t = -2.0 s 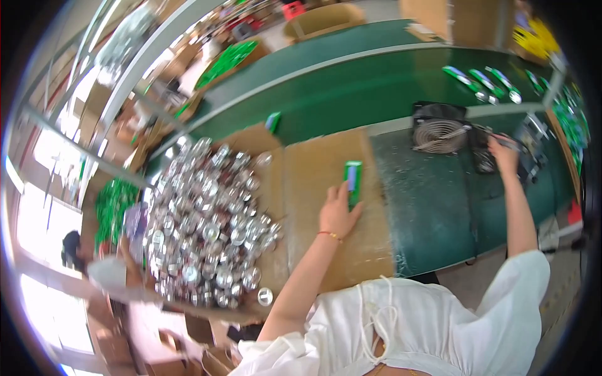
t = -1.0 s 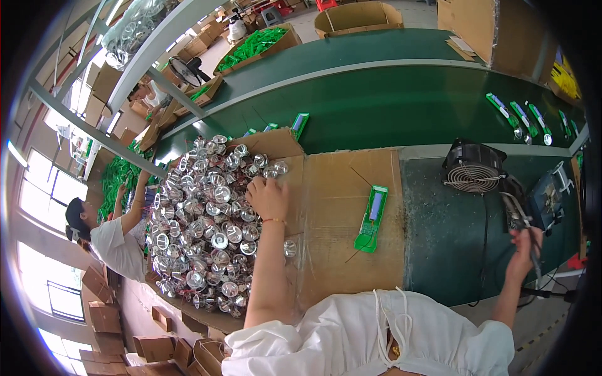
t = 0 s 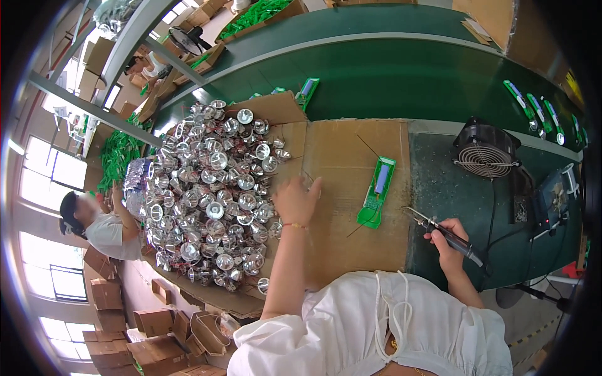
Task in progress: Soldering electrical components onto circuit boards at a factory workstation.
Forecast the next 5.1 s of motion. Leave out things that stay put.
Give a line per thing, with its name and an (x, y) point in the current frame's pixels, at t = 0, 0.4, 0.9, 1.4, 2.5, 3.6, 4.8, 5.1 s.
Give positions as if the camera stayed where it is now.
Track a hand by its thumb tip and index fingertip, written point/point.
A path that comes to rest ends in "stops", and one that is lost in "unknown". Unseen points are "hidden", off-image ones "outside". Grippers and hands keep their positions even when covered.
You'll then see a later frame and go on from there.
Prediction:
soldering iron: (451, 238) (445, 239) (429, 241) (427, 241) (428, 241) (424, 235) (449, 228) (454, 227)
green housing with battery and circuit board: (307, 93) (307, 93) (307, 93) (307, 93) (307, 93) (307, 93) (331, 88) (355, 141)
silver reflector with wires: (307, 183) (321, 203) (343, 234) hidden hidden hidden (388, 103) (388, 103)
left hand: (317, 180)/(305, 179) (330, 182)/(326, 184) (352, 212)/(351, 214) (364, 215)/(360, 215) (361, 216)/(361, 213) (363, 215)/(359, 218) (332, 104)/(318, 98) (362, 167)/(342, 163)
right hand: (435, 230)/(439, 227) (429, 232)/(432, 230) (415, 238)/(420, 227) (410, 233)/(415, 232) (412, 232)/(416, 231) (407, 227)/(409, 228) (439, 218)/(440, 219) (442, 215)/(443, 216)

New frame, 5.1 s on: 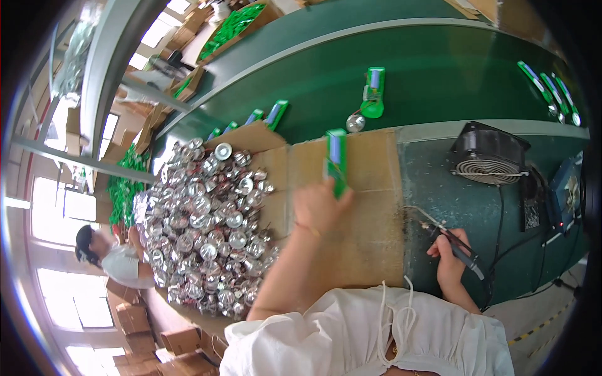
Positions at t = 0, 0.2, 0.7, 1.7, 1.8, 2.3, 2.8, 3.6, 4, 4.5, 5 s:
soldering iron: (455, 247) (453, 243) (436, 262) (419, 261) (426, 260) (429, 260) (417, 257) (426, 256) (427, 256) (438, 246) (443, 245)
green housing with battery and circuit board: (336, 163) (357, 211) stops
green housing with battery and circuit board: (276, 115) (276, 115) (276, 115) (276, 115) (276, 115) (276, 115) (276, 115) (276, 115) (276, 115) (276, 115) (321, 151)
silver reflector with wires: hidden hidden (306, 242) hidden hidden hidden (339, 266) (340, 266) (341, 268) (340, 135) (340, 128)
left hand: (348, 190)/(327, 188) (323, 212)/(302, 209) (306, 212)/(310, 211) (353, 233)/(349, 234) (353, 233)/(349, 235) (340, 244)/(340, 237) (350, 236)/(346, 238) (351, 234)/(346, 237) (351, 234)/(345, 236) (329, 124)/(318, 117) (325, 163)/(312, 132)
right hand: (441, 235)/(443, 234) (442, 232)/(443, 231) (419, 253)/(423, 249) (401, 251)/(406, 250) (407, 250)/(412, 248) (410, 251)/(415, 249) (396, 247)/(401, 246) (409, 246)/(412, 245) (409, 246)/(413, 244) (421, 234)/(425, 234) (426, 233)/(429, 232)

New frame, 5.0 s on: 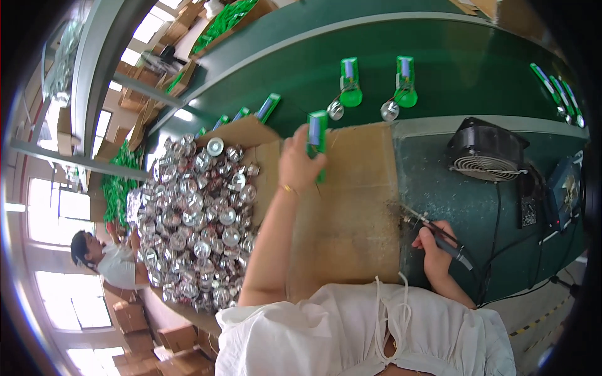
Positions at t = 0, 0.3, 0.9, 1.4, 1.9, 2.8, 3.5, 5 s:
soldering iron: (440, 241) (437, 239) (424, 272) (416, 270) (416, 270) (413, 263) (417, 267) (428, 247)
green housing with battery and circuit board: (317, 144) (354, 220) (354, 220) (354, 220) (354, 220) (354, 220) (354, 220) (332, 91)
left hand: (321, 156)/(308, 125) (331, 231)/(308, 208) (334, 251)/(332, 251) (346, 248)/(343, 251) (346, 248)/(343, 251) unknown
right hand: (423, 228)/(426, 228) (424, 227)/(425, 225) (403, 265)/(408, 261) (397, 262)/(403, 258) (395, 260)/(400, 259) (393, 254)/(397, 254) (396, 259)/(402, 256) (412, 239)/(417, 238)

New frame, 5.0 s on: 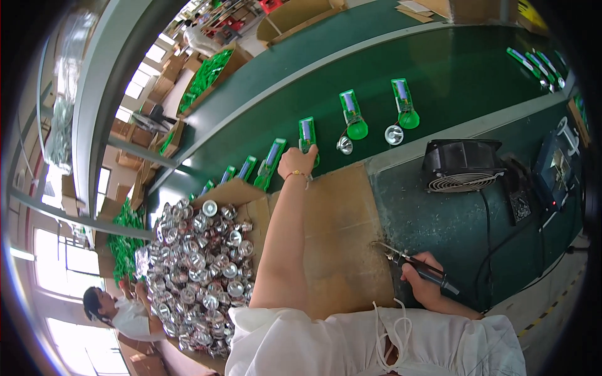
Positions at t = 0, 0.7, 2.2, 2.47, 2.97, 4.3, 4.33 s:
green housing with battery and circuit board: (308, 141) (321, 137) stops
left hand: (316, 144)/(300, 157) (286, 208)/(281, 215) (293, 201)/(289, 207) stops
right hand: (405, 265)/(410, 263) (407, 261)/(411, 256) (412, 256)/(417, 252) stops

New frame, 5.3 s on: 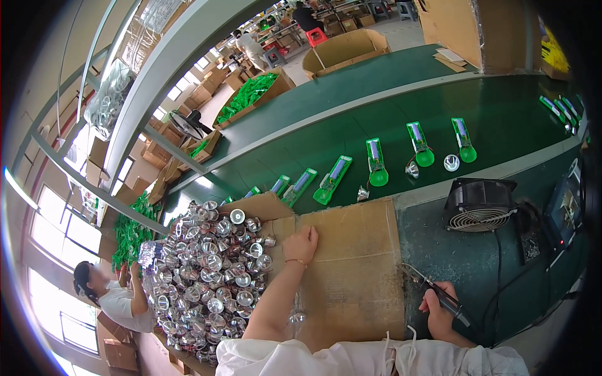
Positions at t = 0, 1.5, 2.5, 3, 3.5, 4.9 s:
soldering iron: (444, 299) (437, 305) (424, 330) (417, 330) (421, 329) (415, 325)
silver reflector with wires: hidden hidden (335, 340) (341, 322) (341, 321) hidden
left hand: (314, 229)/(308, 235) (321, 326)/(304, 315) (342, 320)/(340, 318) (356, 311)/(352, 310) stops
right hand: (430, 289)/(432, 287) (424, 296)/(426, 289) (404, 326)/(409, 322) (395, 324)/(401, 323) (403, 320)/(406, 318) (395, 321)/(401, 318)

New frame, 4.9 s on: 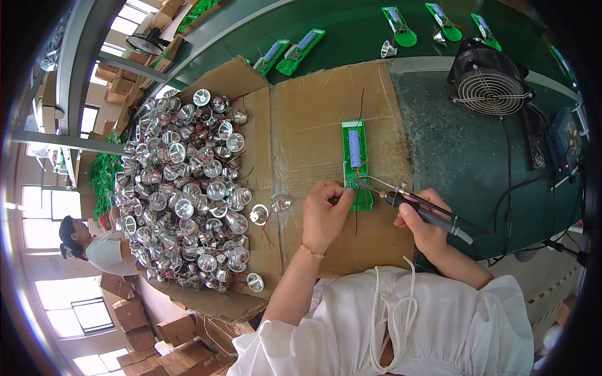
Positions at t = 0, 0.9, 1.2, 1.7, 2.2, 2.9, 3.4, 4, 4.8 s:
soldering iron: (429, 213) (459, 206) (455, 212) (457, 202) (458, 207) (443, 233) (443, 230) (449, 229) (443, 229)
green housing with battery and circuit board: (356, 164) (375, 83) (381, 25) stops
green housing with battery and circuit board: (271, 56) (271, 56) (278, 56) (361, 153) (370, 176) stops
silver reflector with wires: hidden (365, 133) (361, 39) stops
silver reflector with wires: (281, 203) (281, 203) (281, 203) (281, 203) hidden hidden (349, 216) (345, 225) (357, 232)
left hand: (350, 191)/(346, 192) (356, 111)/(351, 114) (315, 47)/(298, 40) (370, 185)/(348, 168) (327, 194)/(319, 200) (357, 204)/(353, 203) (363, 202)/(358, 204) (359, 211)/(355, 206) (357, 201)/(352, 200)
right hand: (405, 206)/(410, 203) (442, 197)/(447, 194) (437, 202)/(443, 198) (442, 192)/(445, 188) (441, 194)/(444, 190) (420, 223)/(427, 219) (421, 221)/(427, 216) (431, 217)/(435, 214) (422, 220)/(427, 215)

